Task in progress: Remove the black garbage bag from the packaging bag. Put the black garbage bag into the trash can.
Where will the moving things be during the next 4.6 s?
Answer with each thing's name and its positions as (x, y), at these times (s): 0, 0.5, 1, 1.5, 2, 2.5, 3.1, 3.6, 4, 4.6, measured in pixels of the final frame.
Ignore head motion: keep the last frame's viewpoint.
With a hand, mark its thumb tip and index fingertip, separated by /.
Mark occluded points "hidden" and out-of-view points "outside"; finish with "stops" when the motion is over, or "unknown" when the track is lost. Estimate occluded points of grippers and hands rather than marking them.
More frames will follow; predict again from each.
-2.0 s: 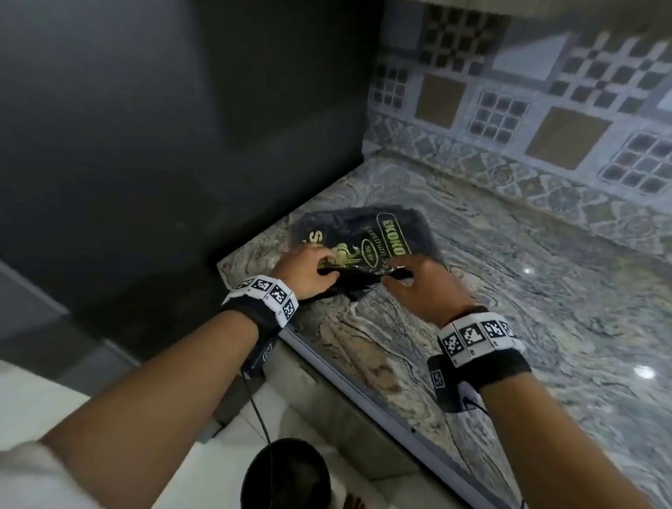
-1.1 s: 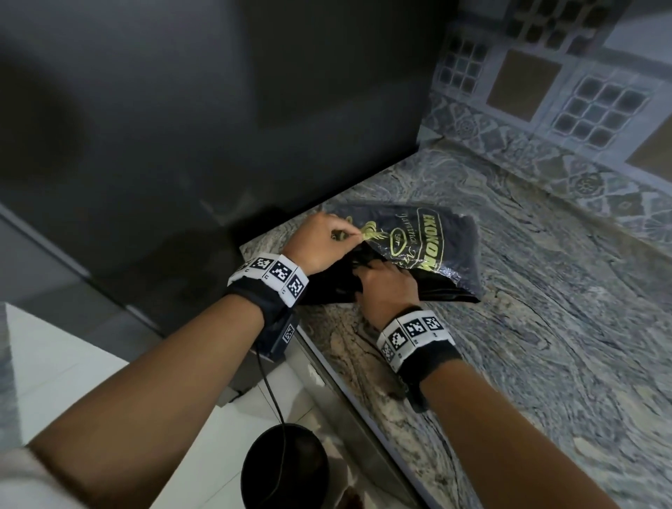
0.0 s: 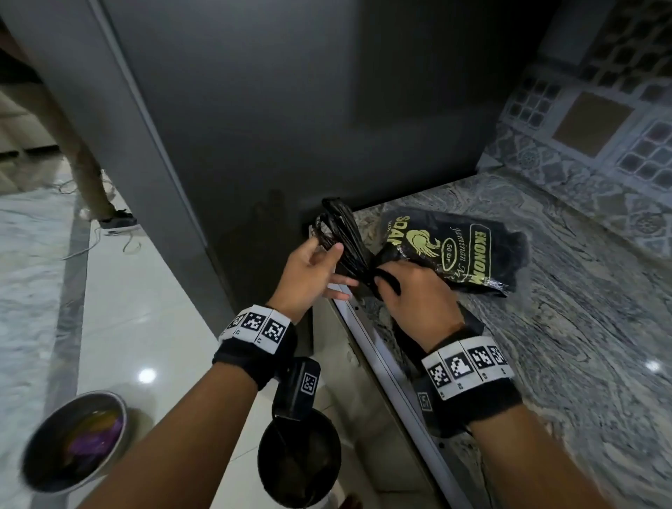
black garbage bag: (368, 271) (318, 334) (192, 412) (177, 418) (222, 402) (267, 439) (265, 438) (285, 441) (288, 446) (293, 451)
left hand: (343, 246)/(341, 247) (286, 290)/(298, 285) (144, 349)/(167, 340) (70, 380)/(98, 371) (147, 387)/(158, 375) (191, 441)/(200, 422) (227, 454)/(234, 443) (258, 463)/(262, 457) (258, 448)/(254, 480) (253, 461)/(249, 477)
right hand: (378, 277)/(374, 270) (306, 321)/(317, 300) (177, 353)/(180, 359) (227, 343)/(227, 357) (260, 324)/(278, 338) (303, 371)/(303, 372) (292, 394)/(299, 404) (313, 426)/(316, 423) (317, 424)/(324, 419) (321, 418)/(322, 420)

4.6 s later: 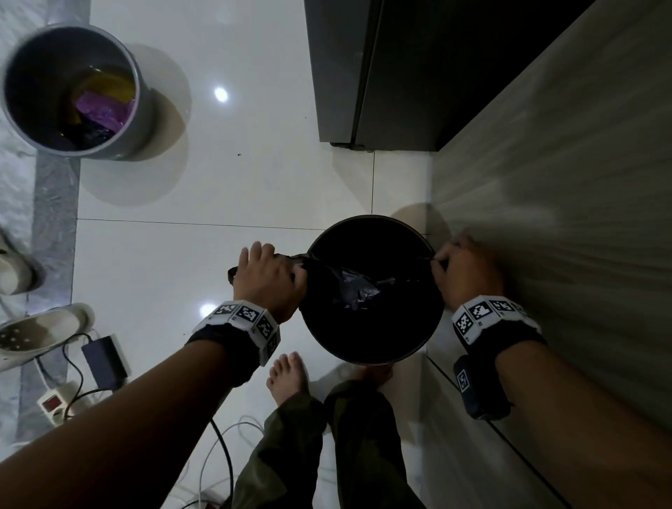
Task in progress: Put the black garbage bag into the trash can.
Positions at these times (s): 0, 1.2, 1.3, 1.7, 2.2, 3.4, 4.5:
black garbage bag: (365, 285) (369, 259) (369, 253) (371, 251) (370, 276) (373, 280) (369, 289)
left hand: (297, 266)/(284, 280) (305, 240)/(310, 214) (307, 232)/(306, 210) (326, 216)/(319, 217) (325, 273)/(308, 276) (319, 330)/(316, 313) (306, 347)/(306, 354)
right hand: (435, 264)/(435, 267) (422, 238)/(436, 228) (422, 237)/(435, 222) (421, 210)/(427, 248) (433, 276)/(423, 282) (450, 341)/(448, 339) (424, 354)/(419, 366)

